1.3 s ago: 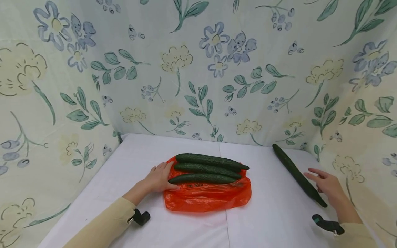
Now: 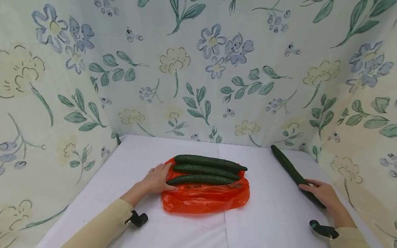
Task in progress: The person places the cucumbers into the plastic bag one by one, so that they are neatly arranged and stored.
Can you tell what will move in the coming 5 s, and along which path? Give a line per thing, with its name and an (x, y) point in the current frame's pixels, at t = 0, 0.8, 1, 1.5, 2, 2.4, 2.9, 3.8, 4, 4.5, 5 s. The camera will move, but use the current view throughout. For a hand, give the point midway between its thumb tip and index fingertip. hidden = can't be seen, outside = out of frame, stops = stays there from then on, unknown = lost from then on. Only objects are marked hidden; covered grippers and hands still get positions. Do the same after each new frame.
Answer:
long dark green cucumber: (297, 177) (297, 177) (297, 177) (297, 178) (295, 176) (291, 173) (287, 169) (273, 163) (267, 162) (253, 163) (236, 163)
right hand: (308, 182) (309, 185) (310, 184) (311, 184) (309, 183) (305, 180) (301, 176) (288, 171) (282, 170) (270, 170) (254, 169)

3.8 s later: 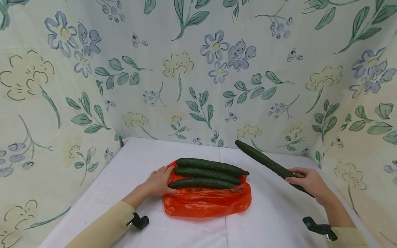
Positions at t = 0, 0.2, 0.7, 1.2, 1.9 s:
long dark green cucumber: (275, 167) (269, 167) (255, 167) (237, 167) hidden
right hand: (290, 176) (284, 174) (272, 174) (256, 173) unknown

